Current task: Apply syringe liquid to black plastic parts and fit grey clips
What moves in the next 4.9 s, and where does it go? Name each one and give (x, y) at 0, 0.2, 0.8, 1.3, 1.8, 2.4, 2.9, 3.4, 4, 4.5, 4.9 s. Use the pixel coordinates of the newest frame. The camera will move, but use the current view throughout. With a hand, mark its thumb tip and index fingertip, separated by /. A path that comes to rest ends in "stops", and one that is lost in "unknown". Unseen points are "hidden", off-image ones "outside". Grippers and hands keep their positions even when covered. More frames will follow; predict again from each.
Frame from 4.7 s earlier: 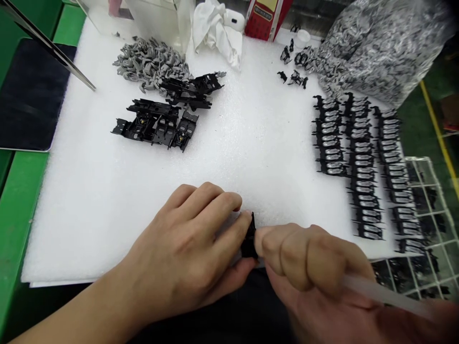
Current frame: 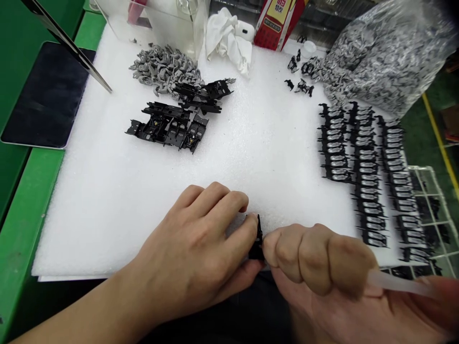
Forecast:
translucent syringe: (358, 272) (357, 273) (348, 283) (359, 276) (356, 278) (355, 281) hidden hidden (287, 50) stops
black plastic part: (257, 240) (257, 239) (256, 238) (257, 239) (256, 240) (254, 241) (250, 244) (247, 238) (247, 243) (252, 242) (252, 240)
small grey clip: hidden hidden hidden hidden hidden hidden hidden (186, 61) (270, 185) (284, 219) (288, 221)
left hand: (255, 253)/(253, 225) (255, 253)/(252, 230) (254, 250)/(250, 229) (257, 255)/(248, 233) (256, 255)/(251, 228) (255, 258)/(251, 231) (253, 261)/(243, 230) (237, 223)/(232, 225) (255, 263)/(241, 228) (251, 259)/(255, 228) (250, 257)/(254, 226)

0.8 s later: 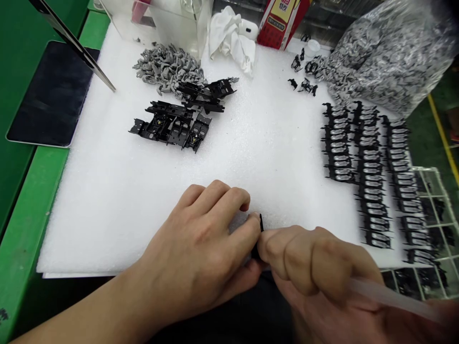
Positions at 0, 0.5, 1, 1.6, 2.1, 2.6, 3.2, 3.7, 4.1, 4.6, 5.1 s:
translucent syringe: (351, 284) (362, 277) (360, 279) (359, 282) hidden hidden (291, 49) stops
black plastic part: (258, 238) (259, 239) (258, 239) (257, 241) (252, 243) (249, 238) (249, 243) (254, 242) stops
small grey clip: hidden hidden hidden hidden hidden (189, 61) (273, 185) (286, 219) (291, 221) (264, 245) (257, 240)
left hand: (256, 250)/(253, 228) (259, 254)/(250, 232) (259, 255)/(253, 228) (258, 258)/(253, 231) (255, 261)/(245, 230) (239, 222)/(235, 224) (257, 262)/(243, 228) (253, 258)/(257, 228) (252, 256)/(257, 226) (254, 258)/(253, 230) (254, 260)/(254, 233)
right hand: outside/(352, 314) outside/(355, 300) unknown

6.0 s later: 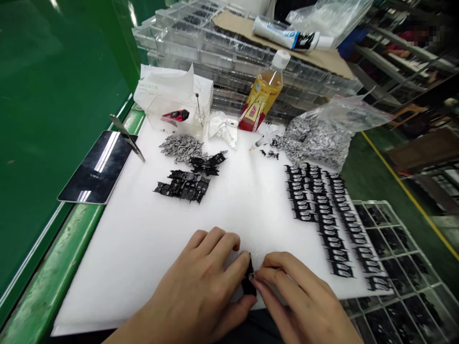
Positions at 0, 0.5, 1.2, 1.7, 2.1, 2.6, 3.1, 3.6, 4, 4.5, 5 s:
black plastic part: (249, 277) (249, 275) (248, 274) (248, 275) (248, 276) (249, 278) (247, 278) (253, 279) (255, 268) (257, 263) (286, 251)
small grey clip: (252, 276) (249, 274) (249, 273) (250, 276) (250, 276) (252, 277) (252, 273) (253, 268) (253, 264) (252, 259) (282, 249)
small grey clip: hidden hidden hidden (249, 210) (253, 210) (253, 285) (253, 280) (254, 275) (254, 272) (253, 267) (282, 255)
left hand: (249, 294)/(249, 269) (248, 290)/(249, 260) (252, 286)/(246, 258) (246, 295)/(246, 263) (246, 296)/(247, 265) (251, 296)/(246, 274) (248, 296)/(248, 268) (241, 295)/(264, 264) (243, 280)/(253, 281) (255, 298)/(249, 283) (246, 270)/(255, 275)
right hand: (270, 282)/(259, 282) (294, 150)/(298, 151) (288, 150)/(288, 150) (260, 216)/(248, 217) (258, 207)/(255, 212) (269, 277)/(260, 290) (263, 276)/(250, 287) (276, 276)/(263, 253) (277, 276)/(260, 260) (275, 273)/(263, 259) (309, 266)/(295, 248)

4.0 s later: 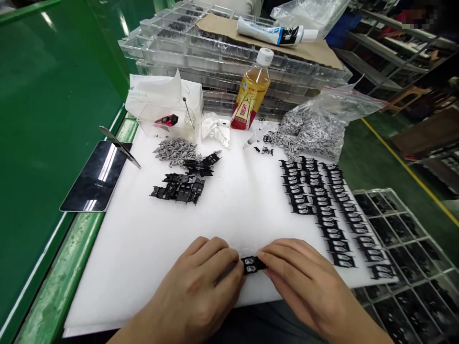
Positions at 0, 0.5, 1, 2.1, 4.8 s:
black plastic part: (251, 265) (251, 260) (278, 247) (305, 219) (306, 222)
small grey clip: (250, 261) (249, 256) (279, 244) (306, 216) hidden
small grey clip: (251, 269) (250, 263) (278, 250) (307, 222) hidden
left hand: (240, 277)/(250, 277) (251, 294)/(246, 279) (241, 267)/(251, 272) (241, 262)/(251, 270) (252, 287)/(255, 258)
right hand: (274, 272)/(256, 257) (273, 268)/(259, 255) (305, 259)/(290, 242) (321, 226)/(312, 213) unknown

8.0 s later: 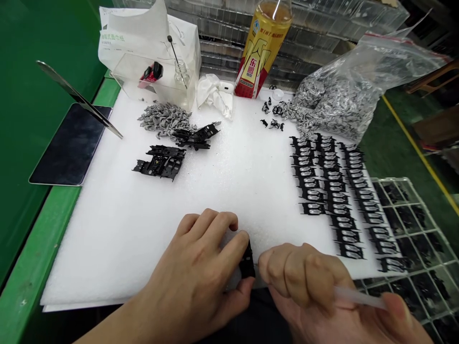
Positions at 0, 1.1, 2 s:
translucent syringe: (330, 290) (330, 288) (321, 270)
right hand: (436, 306)/(334, 309) (421, 308)/(332, 314) (417, 273)/(329, 294)

